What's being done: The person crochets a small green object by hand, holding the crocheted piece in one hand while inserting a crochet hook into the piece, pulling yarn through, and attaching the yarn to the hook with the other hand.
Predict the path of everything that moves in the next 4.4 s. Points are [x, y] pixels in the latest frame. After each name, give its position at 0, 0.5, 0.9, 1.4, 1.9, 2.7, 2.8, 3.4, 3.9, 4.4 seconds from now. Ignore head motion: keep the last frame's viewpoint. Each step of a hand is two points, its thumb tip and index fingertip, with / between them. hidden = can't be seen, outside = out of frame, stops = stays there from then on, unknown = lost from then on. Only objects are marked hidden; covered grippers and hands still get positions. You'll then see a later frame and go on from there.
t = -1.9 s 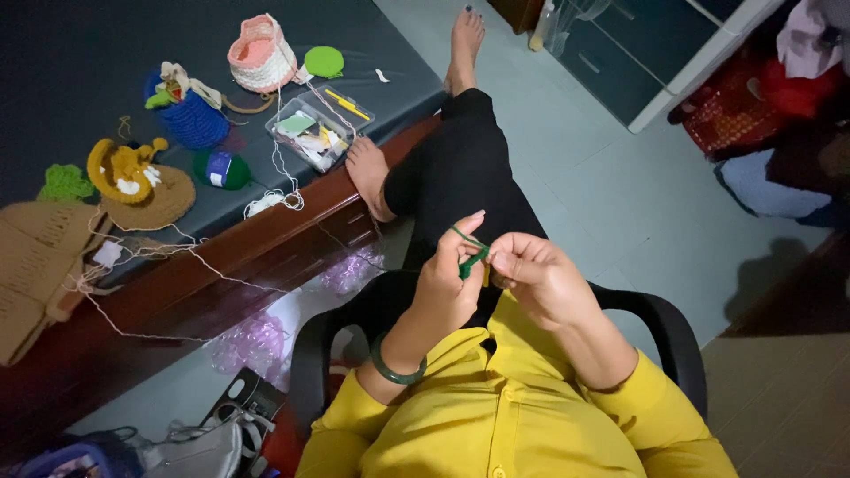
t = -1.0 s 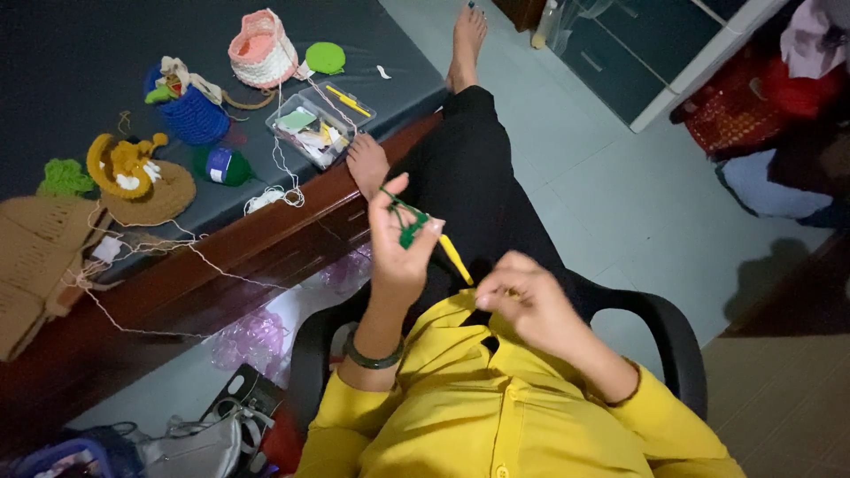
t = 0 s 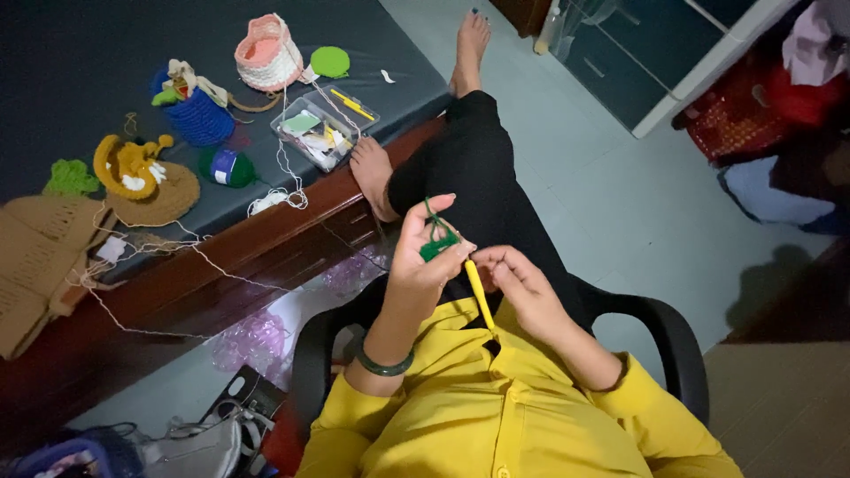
small dark green crocheted piece: [437, 247] [456, 243] [459, 250] [455, 254] [455, 254] [459, 258] [460, 258] [469, 258] [464, 251] [460, 248]
yellow-handled crochet hook: [477, 289] [512, 267] [506, 278] [502, 283] [503, 283] [511, 292] [519, 300] [522, 300] [512, 271] [510, 270]
left hand: [465, 246]/[448, 200] [465, 249]/[469, 214] [466, 250]/[473, 221] [470, 254]/[469, 226] [470, 257]/[467, 223] [473, 261]/[467, 223] [475, 262]/[468, 223] [477, 264]/[463, 217] [469, 255]/[451, 209] [465, 250]/[439, 200]
right hand: [501, 264]/[477, 255] [514, 268]/[500, 251] [509, 279]/[495, 242] [504, 286]/[483, 251] [504, 288]/[484, 252] [508, 281]/[489, 248] [510, 280]/[491, 245] [513, 276]/[495, 241] [508, 277]/[505, 241] [511, 273]/[504, 239]

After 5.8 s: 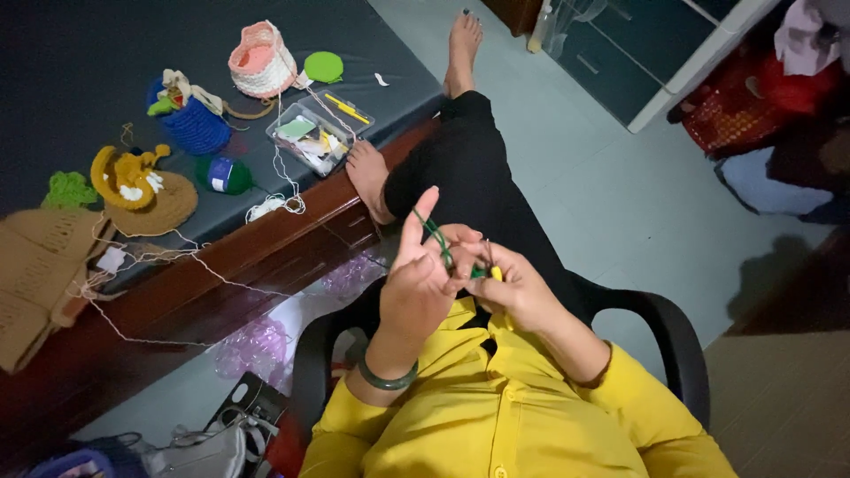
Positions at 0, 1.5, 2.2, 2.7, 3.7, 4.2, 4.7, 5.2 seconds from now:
small dark green crocheted piece: [475, 271] [507, 248] [479, 267] [475, 269] [477, 261] [477, 260] [478, 266] [470, 260]
yellow-handled crochet hook: [497, 275] hidden [519, 262] [498, 268] [501, 275] [502, 275] [511, 291] [505, 272]
left hand: [430, 252]/[428, 190] [472, 255]/[468, 252] [480, 255]/[480, 240] [471, 251]/[478, 230] [477, 258]/[473, 232] [479, 262]/[472, 233] [476, 262]/[468, 231] [478, 258]/[464, 221]
right hand: [469, 285]/[458, 247] [523, 256]/[512, 232] [532, 253]/[519, 233] [508, 272]/[497, 238] [507, 273]/[487, 241] [507, 271]/[492, 242] stops

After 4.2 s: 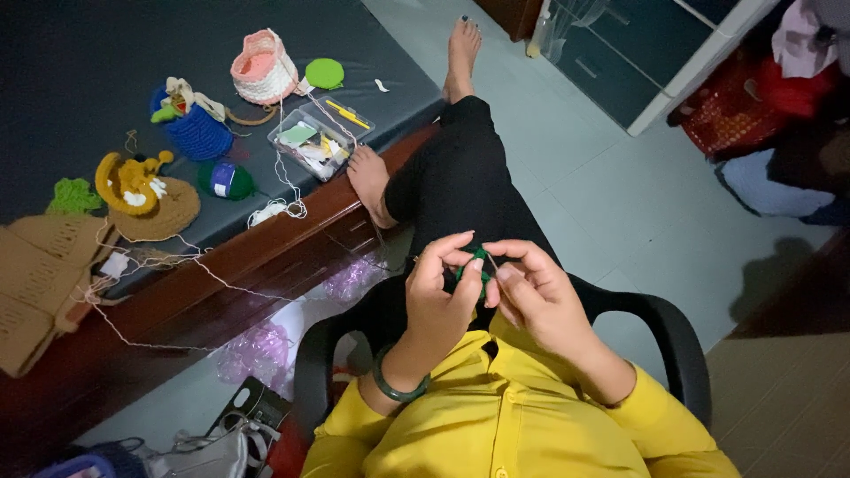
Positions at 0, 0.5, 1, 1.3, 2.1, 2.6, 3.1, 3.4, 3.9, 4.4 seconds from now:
small dark green crocheted piece: [475, 264] [477, 270] [469, 264] [467, 266] [461, 274] [460, 281] [465, 272] stops
yellow-handled crochet hook: [501, 279] [510, 294] [504, 276] [500, 276] [499, 282] [500, 282] [499, 279] [500, 271] [497, 272] [488, 280]
left hand: [478, 266]/[470, 237] [475, 266]/[467, 235] [477, 262]/[462, 226] [475, 265]/[462, 231] [473, 269]/[465, 242] [479, 270]/[482, 247] [489, 268]/[499, 245] [478, 263]/[463, 232] [477, 265]/[452, 224] [477, 270]/[437, 224]
right hand: [506, 275]/[490, 246] [507, 274]/[492, 245] [505, 280]/[493, 251] [504, 283]/[490, 254] [507, 288]/[493, 264] [505, 289]/[492, 266] [508, 283]/[500, 265] [501, 281]/[492, 261] [500, 281]/[495, 250] [494, 287]/[487, 263]

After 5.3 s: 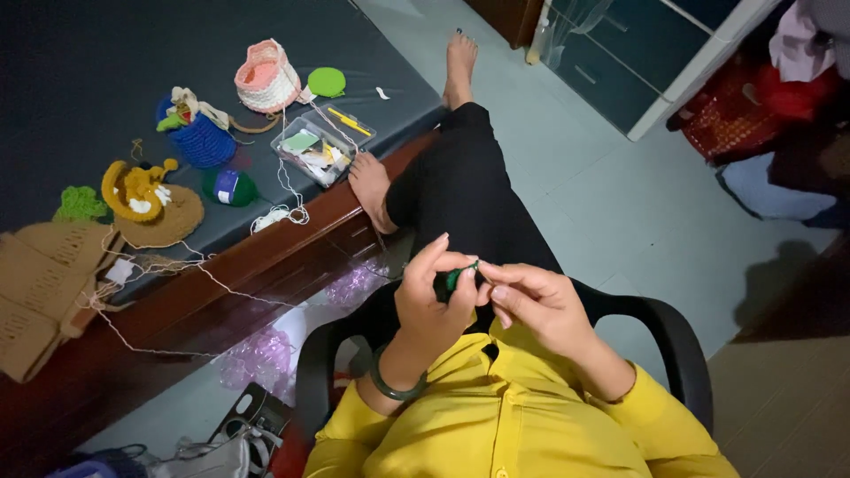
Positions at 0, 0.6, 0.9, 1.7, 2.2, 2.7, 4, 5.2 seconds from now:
small dark green crocheted piece: [456, 278] [458, 276] [460, 275] [465, 267] [461, 267] [461, 267] [480, 263] [470, 281]
left hand: [469, 271]/[445, 237] [478, 272]/[485, 255] [476, 265]/[476, 249] [477, 269]/[450, 223] [471, 268]/[447, 225] [472, 267]/[448, 223] [488, 276]/[482, 238] [476, 269]/[468, 241]
right hand: [499, 294]/[485, 268] [501, 292]/[484, 267] [504, 284]/[489, 256] [499, 282]/[496, 252] [495, 283]/[493, 253] [499, 279]/[491, 249] [510, 279]/[493, 254] [505, 289]/[485, 265]

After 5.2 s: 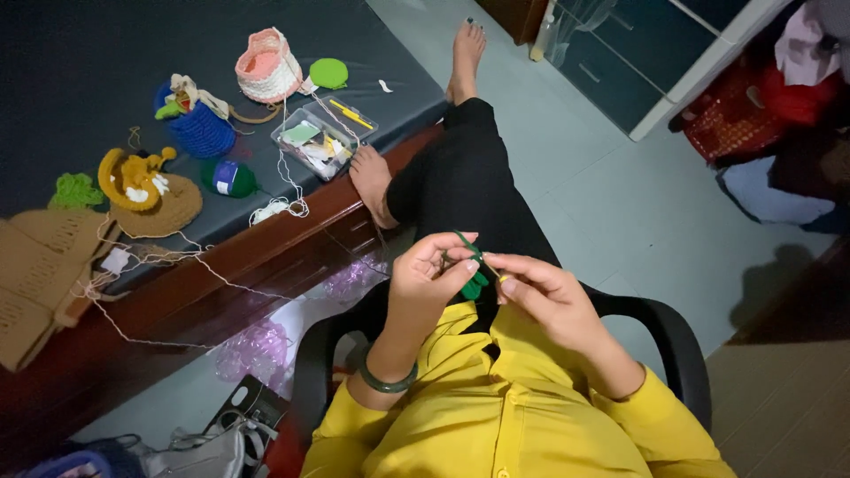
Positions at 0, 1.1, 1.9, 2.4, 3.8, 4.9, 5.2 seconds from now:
small dark green crocheted piece: [474, 279] [452, 275] [471, 257] [475, 260] [488, 270] [454, 272] [454, 272]
left hand: [480, 267]/[473, 238] [472, 264]/[475, 258] [469, 265]/[482, 257] [478, 256]/[491, 249] [485, 266]/[446, 206] [467, 271]/[449, 205] [467, 270]/[450, 212]
right hand: [509, 288]/[490, 263] [507, 288]/[483, 268] [500, 289]/[479, 273] [496, 281]/[483, 264] [498, 273]/[494, 255] [512, 286]/[485, 263] [518, 284]/[490, 253]

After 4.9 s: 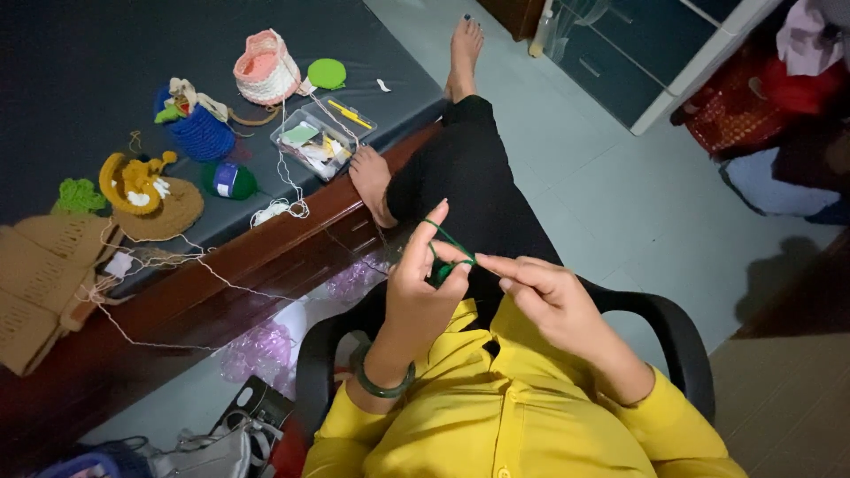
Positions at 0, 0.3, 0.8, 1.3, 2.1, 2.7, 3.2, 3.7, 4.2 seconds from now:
left hand: [463, 270]/[444, 204] [464, 269]/[446, 211] [467, 278]/[457, 218] [469, 269]/[456, 215] [471, 268]/[451, 225] [476, 269]/[467, 245] [472, 266]/[444, 215] [476, 270]/[450, 219] [479, 274]/[450, 220]
right hand: [509, 284]/[482, 262] [515, 283]/[486, 251] [520, 295]/[485, 270] [521, 290]/[489, 261] [526, 293]/[493, 268] [523, 294]/[488, 273] [525, 291]/[497, 268] [521, 283]/[493, 253] [520, 284]/[496, 256]

